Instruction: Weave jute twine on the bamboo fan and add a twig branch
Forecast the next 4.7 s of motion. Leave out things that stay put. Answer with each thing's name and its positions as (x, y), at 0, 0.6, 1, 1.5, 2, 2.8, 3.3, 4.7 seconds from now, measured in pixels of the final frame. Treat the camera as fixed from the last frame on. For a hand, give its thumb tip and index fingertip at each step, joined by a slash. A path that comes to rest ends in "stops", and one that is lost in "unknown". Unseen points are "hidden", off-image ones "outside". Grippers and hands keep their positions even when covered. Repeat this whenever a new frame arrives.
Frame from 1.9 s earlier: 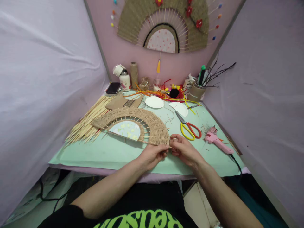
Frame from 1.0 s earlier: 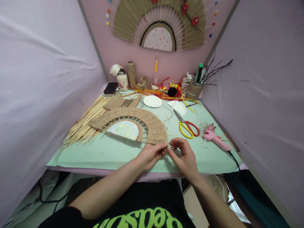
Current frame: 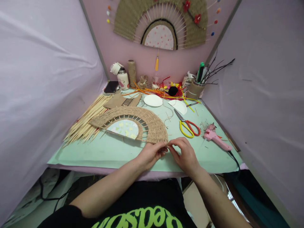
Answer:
jute-woven bamboo fan: (129, 122) (129, 121) (129, 121) (129, 121) (129, 121) (126, 107) (125, 92) (118, 94)
left hand: (168, 142)/(168, 143) (167, 141)/(167, 142) (165, 139)/(166, 141) (166, 139)/(167, 144) (165, 139)/(167, 144) (126, 119)/(126, 112) (123, 107)/(125, 100) (120, 109)/(124, 101)
right hand: (170, 147)/(168, 144) (174, 147)/(179, 140) (170, 140)/(173, 138) (169, 140)/(173, 137) (167, 139)/(171, 136) (174, 133)/(179, 128) (178, 106)/(170, 111) (165, 109)/(161, 112)

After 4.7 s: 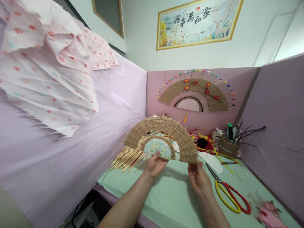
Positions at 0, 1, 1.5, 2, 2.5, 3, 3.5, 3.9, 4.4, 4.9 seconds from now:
jute-woven bamboo fan: (160, 137) (165, 144) (165, 145) (168, 146) (171, 148) (163, 140) (166, 139) (175, 148) (230, 151) (239, 155)
pile of bamboo skewers: (129, 158) (129, 158) (129, 158) (129, 158) (129, 158) (129, 158) (129, 158) (129, 158) (129, 158) (129, 148)
left hand: (159, 149)/(162, 143) (168, 159)/(169, 151) (168, 160)/(169, 153) (168, 159)/(169, 155) (170, 160)/(170, 155) (166, 154)/(169, 150) (166, 152)/(169, 149) (177, 163)/(177, 158) (168, 173)/(172, 168) (145, 152)/(143, 150)
right hand: (199, 159)/(195, 162) (163, 121)/(165, 124) (159, 123)/(156, 117) (138, 128)/(137, 124) (132, 137)/(130, 137) (185, 151)/(186, 152) (173, 163)/(173, 161) (185, 164)/(185, 162) (245, 174)/(244, 171) (257, 180)/(256, 176)

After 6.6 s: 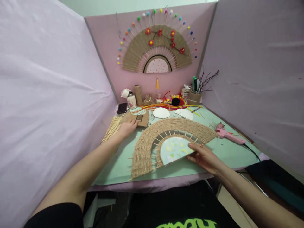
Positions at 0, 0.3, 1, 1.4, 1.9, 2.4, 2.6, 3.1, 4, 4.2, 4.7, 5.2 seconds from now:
jute-woven bamboo fan: (169, 141) (161, 153) (161, 153) (159, 148) (160, 145) (161, 143) (160, 140) stops
red and yellow scissors: (197, 129) (197, 129) (197, 129) (197, 129) (196, 127) (193, 115) stops
pink hot glue gun: (228, 136) (228, 136) (228, 136) (228, 129) stops
white paper semicircle: (185, 113) (185, 113) (185, 113) (185, 113) (185, 113) (185, 108) stops
left hand: (133, 126)/(137, 122) (129, 125)/(131, 122) (167, 172)/(169, 158) (163, 163)/(168, 153) (167, 160)/(171, 153) (169, 157)/(173, 152) (170, 154)/(174, 150) (171, 157)/(173, 149) stops
right hand: (186, 145)/(184, 143) (181, 155)/(177, 153) (220, 139)/(222, 141) (230, 130)/(227, 131) (196, 128)/(195, 125) (192, 114)/(192, 113) (186, 114)/(185, 114) (166, 151)/(160, 140) (186, 109)/(183, 108) (202, 85)/(200, 84) (195, 77)/(196, 74) (199, 73)/(198, 72)

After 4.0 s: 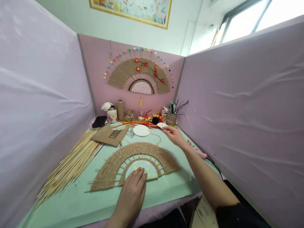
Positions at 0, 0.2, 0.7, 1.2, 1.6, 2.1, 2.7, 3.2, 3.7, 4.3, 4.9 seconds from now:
curved dark branching twig: (180, 107) (180, 107) (180, 107) (180, 107) (180, 107) (178, 106) (180, 103) (188, 82) (156, 117) (147, 152) (143, 152)
left hand: (143, 183)/(147, 174) (143, 184)/(147, 174) (143, 184)/(148, 174) (143, 184)/(148, 174) (144, 184)/(148, 174) (144, 184)/(148, 174) (144, 184)/(148, 174) (144, 184)/(148, 174) (145, 162)/(142, 147) (151, 155)/(151, 154) (148, 154)/(147, 154)
right hand: (164, 131)/(161, 129) (177, 111)/(175, 109) (172, 103)/(174, 101) (175, 101)/(175, 100) (183, 98)/(183, 98) (183, 99)/(181, 100) (184, 91)/(185, 89) (189, 75)/(194, 69) (163, 101)/(160, 100) (157, 130)/(153, 119) (154, 162)/(157, 168)

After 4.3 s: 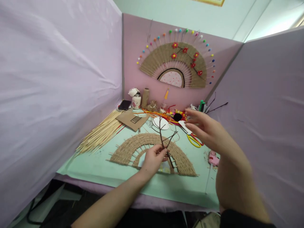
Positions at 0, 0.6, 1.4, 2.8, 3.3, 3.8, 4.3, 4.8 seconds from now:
curved dark branching twig: (164, 144) (161, 143) (163, 132) (150, 133) (151, 133) (153, 131) (156, 135) (168, 135)
slender dark forked twig: (217, 108) (217, 108) (217, 108) (217, 108) (219, 104) (202, 114) (169, 134) (166, 136)
left hand: (169, 149)/(168, 148) (166, 147)/(164, 147) (166, 149)/(165, 144) (163, 149)/(166, 151) (166, 150)/(168, 154) (162, 148)/(162, 150) (166, 151)/(169, 158) (169, 155)/(170, 163)
right hand: (185, 125)/(182, 113) (171, 157)/(171, 163) (173, 152)/(174, 155) (213, 111)/(213, 109) (217, 101)/(217, 99) unknown

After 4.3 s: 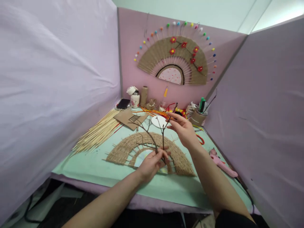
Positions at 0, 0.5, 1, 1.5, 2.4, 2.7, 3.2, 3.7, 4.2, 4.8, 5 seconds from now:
curved dark branching twig: (150, 135) (162, 135) (224, 110) (216, 104) (217, 108) stops
slender dark forked twig: (163, 134) (161, 135) (158, 136) (160, 137) (161, 139) (161, 140) (171, 136) (169, 139) (169, 140) (169, 142) (169, 142)
left hand: (162, 150)/(165, 158) (166, 155)/(167, 163) (169, 159)/(170, 155) (167, 159)/(169, 157) (169, 162)/(171, 160) (169, 165)/(171, 164) (165, 160)/(168, 154) (149, 133)/(153, 133) (148, 135)/(153, 134) (144, 128)/(149, 127) (146, 132)/(151, 131)
right hand: (170, 121)/(168, 113) (163, 134)/(163, 121) (234, 106)/(229, 109) (229, 98)/(226, 100) (190, 126)/(189, 128) (161, 148)/(157, 153) (177, 141)/(174, 143) (172, 147)/(172, 151) (185, 148)/(182, 149) (183, 154)/(182, 156) (183, 155)/(182, 155)

